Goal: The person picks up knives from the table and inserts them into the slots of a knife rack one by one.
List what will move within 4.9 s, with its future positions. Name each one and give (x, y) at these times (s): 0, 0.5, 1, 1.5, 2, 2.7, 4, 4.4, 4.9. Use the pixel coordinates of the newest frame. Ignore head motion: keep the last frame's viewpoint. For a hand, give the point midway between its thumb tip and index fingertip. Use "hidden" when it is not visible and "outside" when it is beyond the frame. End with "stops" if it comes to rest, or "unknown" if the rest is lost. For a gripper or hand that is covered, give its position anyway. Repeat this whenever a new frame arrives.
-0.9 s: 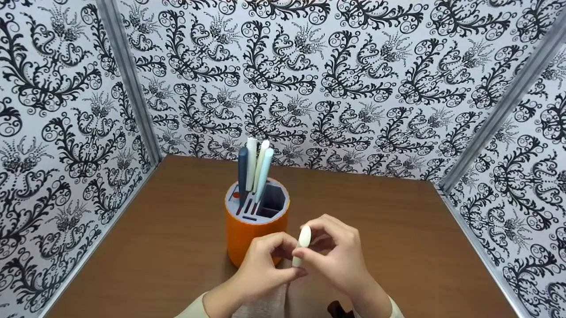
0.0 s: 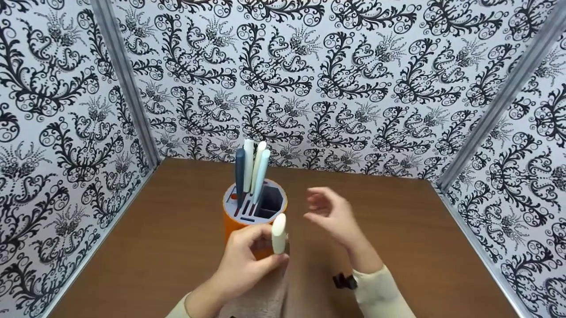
cream-handled cleaver knife: (280, 247) (246, 232) (210, 216) (218, 212) (221, 210) (220, 180) (230, 182) (233, 177) (246, 174)
left hand: (288, 252) (247, 231) (209, 215) (219, 214) (224, 211) (221, 175) (236, 183) (239, 174) (253, 172)
right hand: (308, 206) (282, 222) (278, 223) stops

